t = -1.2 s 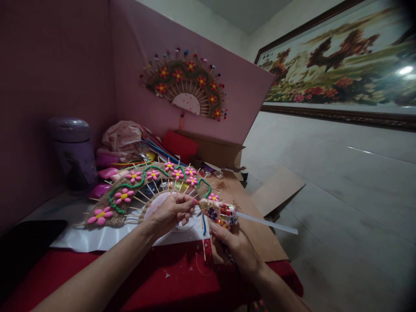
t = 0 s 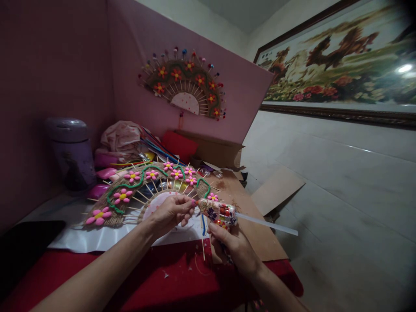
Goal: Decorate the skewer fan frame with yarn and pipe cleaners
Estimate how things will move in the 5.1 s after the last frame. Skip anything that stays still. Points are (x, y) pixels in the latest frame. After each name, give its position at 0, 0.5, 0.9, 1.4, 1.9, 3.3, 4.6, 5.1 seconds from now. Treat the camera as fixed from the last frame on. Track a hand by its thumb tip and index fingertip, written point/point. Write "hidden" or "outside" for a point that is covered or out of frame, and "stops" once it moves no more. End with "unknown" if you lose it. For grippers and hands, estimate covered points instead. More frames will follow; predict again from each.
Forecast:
flower-decorated hot glue gun: (221, 216) (223, 213) (222, 214) (223, 215) (222, 216) (232, 213) (238, 209) (238, 209)
skewer fan with pink flowers: (157, 190) (157, 190) (157, 190) (157, 190) (157, 190) (157, 190) (164, 186) (165, 186)
small pink pipe cleaner ball: (196, 203) (196, 203) (196, 204) (195, 204) (195, 203) (185, 190) hidden hidden
left hand: (197, 205)/(193, 208) (196, 204)/(192, 208) (196, 205)/(192, 210) (196, 205)/(193, 208) (196, 204)/(191, 208) (186, 191)/(185, 194) (167, 157)/(164, 157) (167, 158)/(167, 157)
right hand: (211, 223)/(212, 240) (214, 220)/(210, 231) (213, 220)/(209, 231) (213, 221)/(209, 230) (210, 222)/(211, 237) (226, 196)/(223, 198) (152, 211)/(156, 206) (152, 211)/(156, 204)

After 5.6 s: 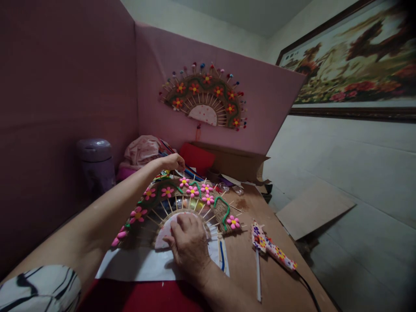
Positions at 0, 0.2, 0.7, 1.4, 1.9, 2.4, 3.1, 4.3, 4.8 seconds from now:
right hand: (165, 236)/(170, 226) (165, 236)/(170, 228) (165, 236)/(171, 227) (164, 237)/(171, 228) (160, 244)/(171, 228) stops

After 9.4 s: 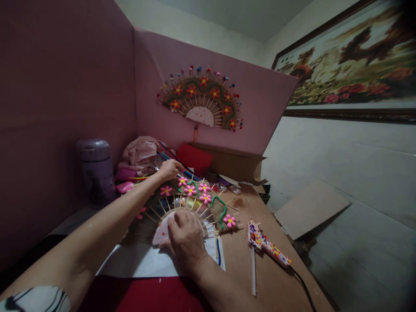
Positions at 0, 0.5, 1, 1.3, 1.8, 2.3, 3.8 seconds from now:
left hand: (175, 170)/(183, 171) (175, 169)/(183, 168) (175, 170)/(182, 170) (176, 170)/(183, 171) (176, 170)/(184, 171) (176, 171)/(184, 171) (201, 179)/(199, 183)
right hand: (159, 238)/(169, 224) (159, 239)/(169, 223) (159, 240)/(169, 222) (160, 240)/(169, 222) (159, 241)/(169, 222) (159, 240)/(169, 221) (172, 231)/(172, 221)

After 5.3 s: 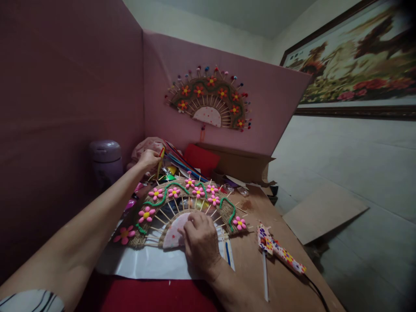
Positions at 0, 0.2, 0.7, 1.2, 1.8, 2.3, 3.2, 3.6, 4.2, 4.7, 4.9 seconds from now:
red pipe cleaner: (160, 153) (159, 154) (161, 139) (211, 197) (198, 227) (208, 248) (208, 245) (213, 244) (220, 249) (220, 245) (220, 244)
left hand: (163, 159)/(161, 161) (159, 161)/(158, 161) (162, 142)/(163, 144) (219, 185)/(215, 184) (206, 195)/(202, 198) (203, 208)/(198, 205) (201, 211)/(195, 211) (200, 210)/(199, 209) (203, 211)/(199, 213) (196, 220)/(198, 224) (196, 217)/(199, 222)
right hand: (182, 229)/(185, 232) (182, 229)/(186, 232) (183, 228)/(186, 231) (221, 207)/(218, 201) (197, 211)/(195, 214) (200, 212)/(201, 217) (197, 214)/(199, 219) (201, 210)/(202, 215) (202, 212)/(203, 215) (199, 220)/(205, 227) (202, 219)/(208, 223)

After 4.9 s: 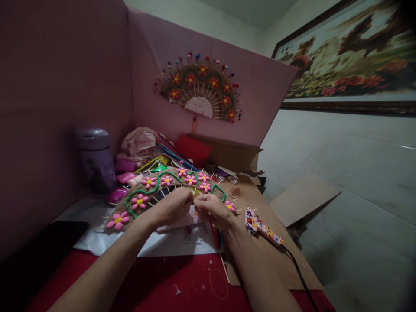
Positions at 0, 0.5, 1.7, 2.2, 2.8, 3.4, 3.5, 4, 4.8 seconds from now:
red pipe cleaner: (210, 224) (207, 220) (196, 194) (195, 192) (196, 201) (199, 196) stops
left hand: (188, 202)/(191, 206) (196, 195)/(197, 195) (196, 191)/(193, 194) (195, 191)/(193, 191) (193, 204)/(196, 206) (201, 197)/(198, 201) (200, 198)/(197, 203) (200, 195)/(198, 199) (202, 198)/(199, 201)
right hand: (194, 202)/(199, 206) (196, 193)/(198, 197) (196, 193)/(195, 194) (195, 193)/(194, 196) (200, 202)/(196, 205) (204, 200)/(200, 202) (206, 201)/(200, 203) (204, 200)/(199, 201) (202, 201)/(198, 205)

